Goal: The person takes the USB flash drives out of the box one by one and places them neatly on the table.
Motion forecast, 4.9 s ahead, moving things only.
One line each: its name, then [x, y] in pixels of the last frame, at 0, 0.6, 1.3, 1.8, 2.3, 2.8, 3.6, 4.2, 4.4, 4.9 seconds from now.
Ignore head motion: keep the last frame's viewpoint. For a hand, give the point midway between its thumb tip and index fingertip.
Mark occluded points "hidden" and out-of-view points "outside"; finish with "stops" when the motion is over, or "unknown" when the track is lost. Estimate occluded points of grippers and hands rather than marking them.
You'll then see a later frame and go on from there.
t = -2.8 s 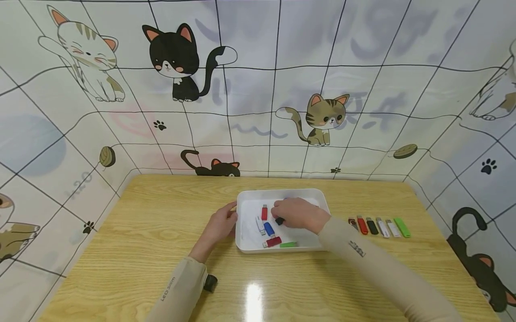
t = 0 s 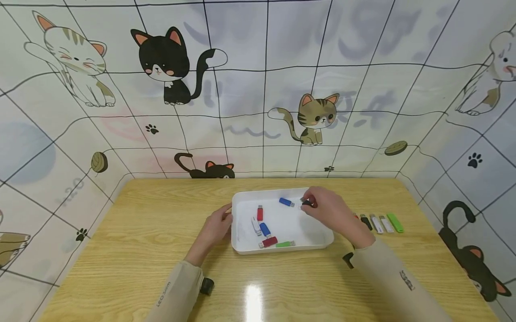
black USB flash drive: [307, 203] [350, 213] [370, 242] [371, 246] [371, 245] [371, 245] hidden hidden hidden hidden
left hand: [236, 210] [236, 210] [236, 210] [236, 210] [236, 209] [237, 210] [236, 210] [235, 205] [239, 199] [263, 207]
right hand: [307, 206] [347, 214] [370, 236] [370, 241] [371, 233] [348, 213] [327, 210] stops

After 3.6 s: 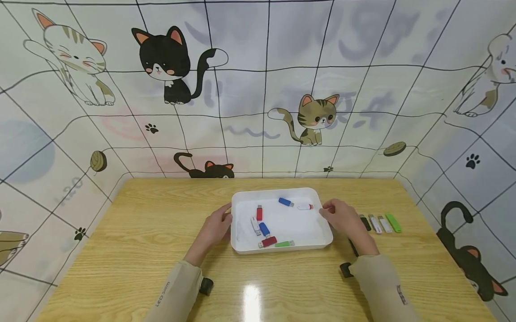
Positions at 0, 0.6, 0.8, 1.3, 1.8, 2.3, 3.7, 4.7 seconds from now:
bright red USB flash drive: [260, 213] [260, 213] [260, 213] [260, 213] hidden hidden [257, 201] [231, 201]
left hand: [235, 210] [234, 205] [239, 199] [263, 207] [267, 213] [267, 212] [261, 205] [237, 204]

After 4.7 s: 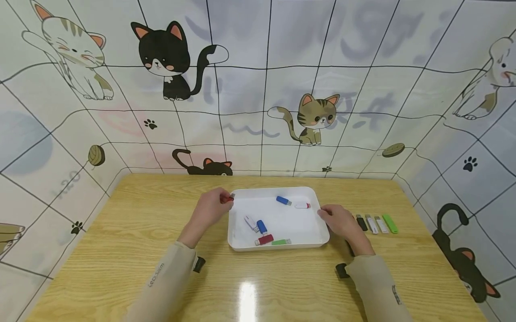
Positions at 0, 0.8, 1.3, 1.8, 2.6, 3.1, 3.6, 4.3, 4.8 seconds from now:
bright red USB flash drive: [228, 199] [203, 212] [199, 214] [199, 215] [199, 220] stops
left hand: [234, 202] [206, 214] [200, 220] [199, 220] [213, 193] [250, 211] [258, 222] [258, 227] [258, 230]

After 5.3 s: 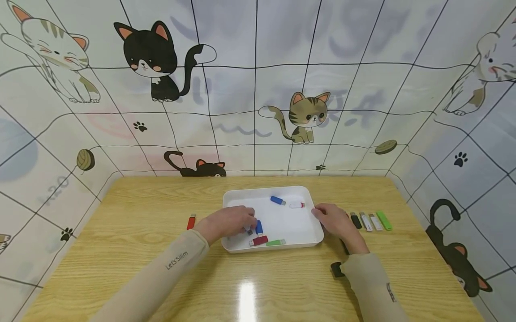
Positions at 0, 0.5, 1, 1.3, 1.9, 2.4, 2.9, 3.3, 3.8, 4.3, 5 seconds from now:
white and silver USB flash drive: [248, 230] [248, 230] [250, 227] [249, 222] [238, 209] [225, 206] [208, 202] [194, 200] [183, 210] [179, 220] [181, 223]
left hand: [253, 233] [252, 233] [254, 230] [253, 225] [241, 214] [229, 209] [213, 204] [198, 203] [186, 213] [183, 221] [183, 223]

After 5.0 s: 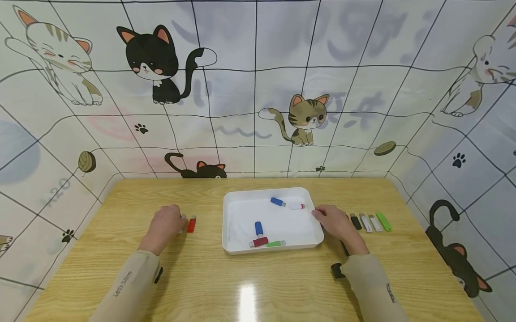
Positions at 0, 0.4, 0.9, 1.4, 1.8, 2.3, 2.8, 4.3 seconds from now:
left hand: [183, 224] [184, 224] [188, 202] [226, 202] [244, 212] [258, 224] [264, 226] [262, 235]

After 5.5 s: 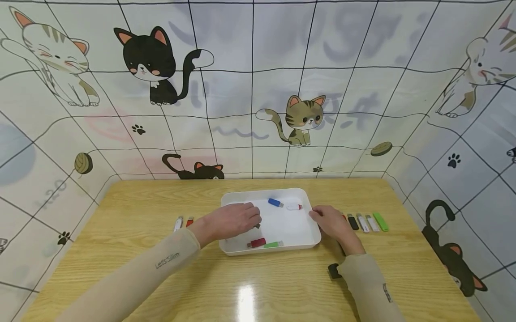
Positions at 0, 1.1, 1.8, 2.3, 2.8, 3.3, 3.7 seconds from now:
blue USB flash drive: [256, 225] [231, 227] [176, 218] [164, 224] stops
left hand: [257, 224] [234, 229] [184, 216] [166, 232] [167, 227] stops

